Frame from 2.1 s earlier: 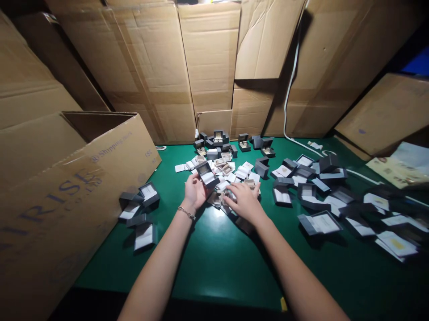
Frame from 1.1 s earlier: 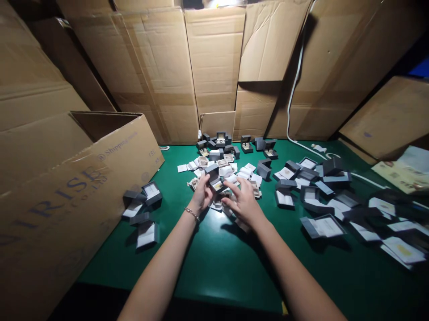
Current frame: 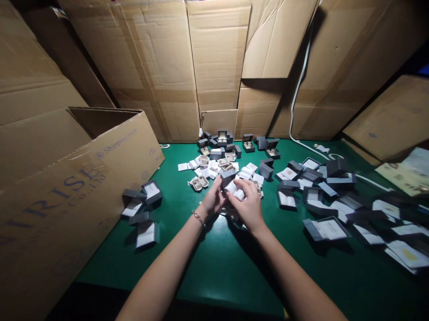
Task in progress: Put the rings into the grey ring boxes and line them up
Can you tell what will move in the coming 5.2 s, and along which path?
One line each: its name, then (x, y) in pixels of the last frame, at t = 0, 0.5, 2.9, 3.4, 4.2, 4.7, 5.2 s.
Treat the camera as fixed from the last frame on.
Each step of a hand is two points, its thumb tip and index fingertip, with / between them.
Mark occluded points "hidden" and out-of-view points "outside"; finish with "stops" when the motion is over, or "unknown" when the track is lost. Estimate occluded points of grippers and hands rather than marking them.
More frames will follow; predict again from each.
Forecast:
grey ring box: (229, 181) (229, 179) (223, 180) (226, 181) (225, 183) (227, 182) (216, 175)
white ring cushion insert: (234, 189) (238, 189) (226, 185) (227, 186) (227, 189) (229, 189) (221, 183)
right hand: (230, 191)/(232, 182) (232, 191)/(239, 175) (233, 188)/(230, 184) (234, 188)/(232, 187) (231, 192)/(231, 188) (233, 190)/(235, 189) (240, 183)/(238, 183)

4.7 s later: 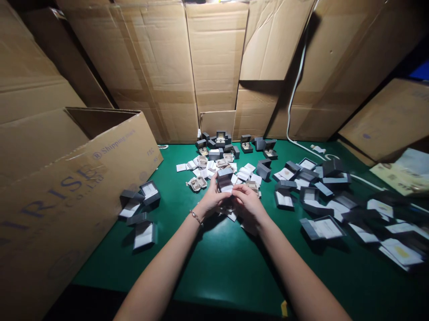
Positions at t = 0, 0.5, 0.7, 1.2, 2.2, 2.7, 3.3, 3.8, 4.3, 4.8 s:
grey ring box: (225, 183) (214, 176) (205, 175) (198, 173) (227, 184) (232, 191) (237, 196) (186, 167) (168, 174) (170, 174)
white ring cushion insert: (227, 189) (219, 183) (208, 176) (200, 176) (226, 189) (230, 195) (233, 204) (190, 170) (172, 177) (173, 177)
left hand: (232, 194)/(222, 171) (221, 182)/(216, 171) (211, 177)/(208, 168) (205, 175)/(197, 172) (229, 189)/(230, 180) (233, 197)/(235, 183) (233, 211)/(237, 184) (192, 170)/(183, 163) (178, 178)/(155, 176) (212, 158)/(212, 151)
right hand: (230, 191)/(233, 189) (238, 184)/(236, 183) (229, 199)/(230, 190) (233, 205)/(233, 196) (242, 184)/(240, 180) (237, 186)/(233, 186) (243, 192)/(236, 187) (237, 187)/(239, 173) (231, 192)/(226, 186) (230, 193)/(222, 188)

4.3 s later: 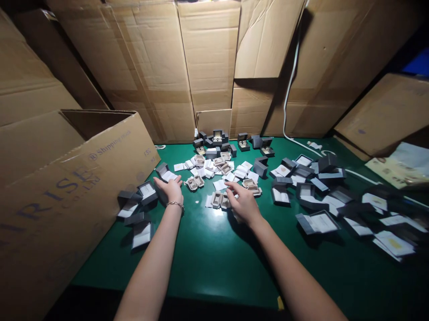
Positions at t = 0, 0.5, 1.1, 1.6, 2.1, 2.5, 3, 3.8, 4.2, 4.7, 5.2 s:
grey ring box: (212, 153) (212, 153) (213, 150) (239, 172) (237, 183) (227, 186) (220, 182) (203, 178) stops
left hand: (175, 177)/(152, 176) (208, 157)/(208, 149) (215, 157)/(211, 152) (226, 179)/(235, 171) (224, 188)/(224, 176) (227, 183)/(230, 180) (225, 184)/(216, 176) (197, 170)/(205, 170) (199, 176)/(205, 173) stops
right hand: (228, 190)/(223, 184) (226, 191)/(218, 187) (220, 198)/(212, 195) (233, 178)/(237, 169) (241, 177)/(239, 175) (228, 185)/(235, 173) (220, 196)/(224, 180) (233, 186)/(239, 173) (236, 184)/(239, 171) (220, 193)/(218, 187) (214, 194)/(217, 195)

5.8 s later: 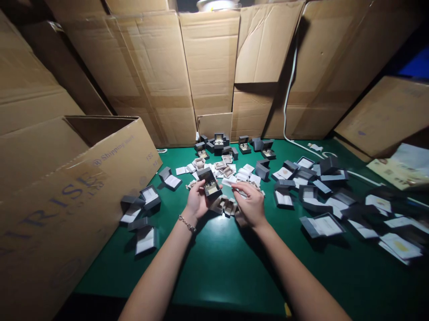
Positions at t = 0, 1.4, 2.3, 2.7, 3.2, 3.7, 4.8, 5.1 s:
grey ring box: (210, 185) (229, 194) (221, 187) (217, 186) (198, 183) (199, 183) (217, 189) (225, 188)
left hand: (206, 181)/(216, 181) (226, 186)/(227, 182) (218, 182)/(222, 179) (223, 190)/(221, 182) (207, 184)/(206, 178) (207, 185)/(206, 179) (212, 180)/(221, 181) (226, 196)/(225, 178)
right hand: (235, 189)/(230, 187) (236, 191)/(233, 194) (220, 202)/(219, 197) (218, 206)/(216, 198) (230, 195)/(227, 191) (222, 209)/(217, 194) (243, 179)/(241, 176) (244, 179)/(243, 180)

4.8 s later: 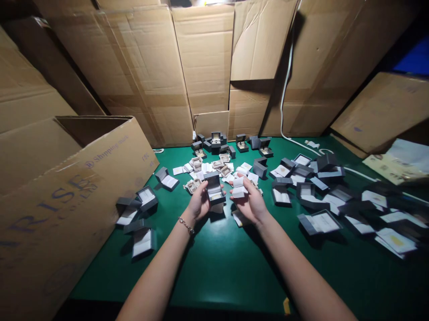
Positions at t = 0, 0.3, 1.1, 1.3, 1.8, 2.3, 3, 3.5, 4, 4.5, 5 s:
grey ring box: (214, 188) (222, 187) (217, 185) (219, 186) (222, 188) (221, 188) (224, 189) (225, 189) (226, 191) (224, 189) (219, 185)
white ring cushion insert: (239, 187) (239, 185) (243, 184) (246, 181) (232, 189) (230, 189) (232, 192) (233, 191) (235, 193) (231, 193) (226, 187)
left hand: (209, 180)/(218, 180) (223, 196)/(222, 177) (220, 191)/(216, 182) (220, 192)/(219, 182) (223, 195)/(223, 185) (220, 192)/(221, 184) (223, 197)/(224, 181) (224, 199)/(224, 182) (227, 203)/(226, 184) (222, 197)/(221, 182) (219, 191)/(217, 178)
right hand: (240, 178)/(238, 174) (241, 178)/(241, 179) (248, 173)/(244, 174) (251, 175)/(252, 171) (227, 192)/(236, 183) (226, 196)/(231, 178) (230, 199)/(228, 179) (228, 200)/(228, 178) (230, 202)/(225, 182) (225, 199)/(224, 189) (226, 193)/(227, 177)

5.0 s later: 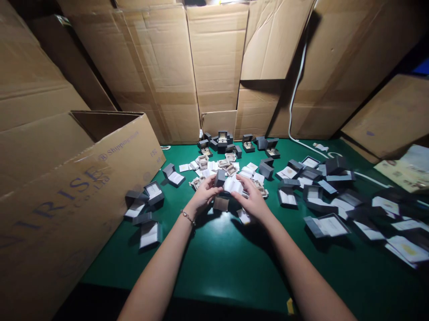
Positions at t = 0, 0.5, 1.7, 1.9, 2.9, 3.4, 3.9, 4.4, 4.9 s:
white ring cushion insert: (233, 185) (235, 193) (238, 195) (238, 195) (229, 189) (230, 192) (226, 190) (223, 192) (223, 193)
left hand: (225, 189)/(224, 176) (227, 194)/(227, 179) (228, 199)/(228, 181) (227, 199)/(227, 181) (220, 191)/(219, 175) (223, 196)/(223, 179) (219, 182)/(220, 175) (221, 177)/(225, 182) (221, 177)/(222, 183)
right hand: (232, 191)/(233, 175) (229, 197)/(229, 181) (232, 198)/(231, 181) (232, 200)/(230, 183) (232, 197)/(232, 176) (231, 198)/(229, 184) (229, 194)/(227, 187) (226, 196)/(224, 191) (226, 196)/(222, 192)

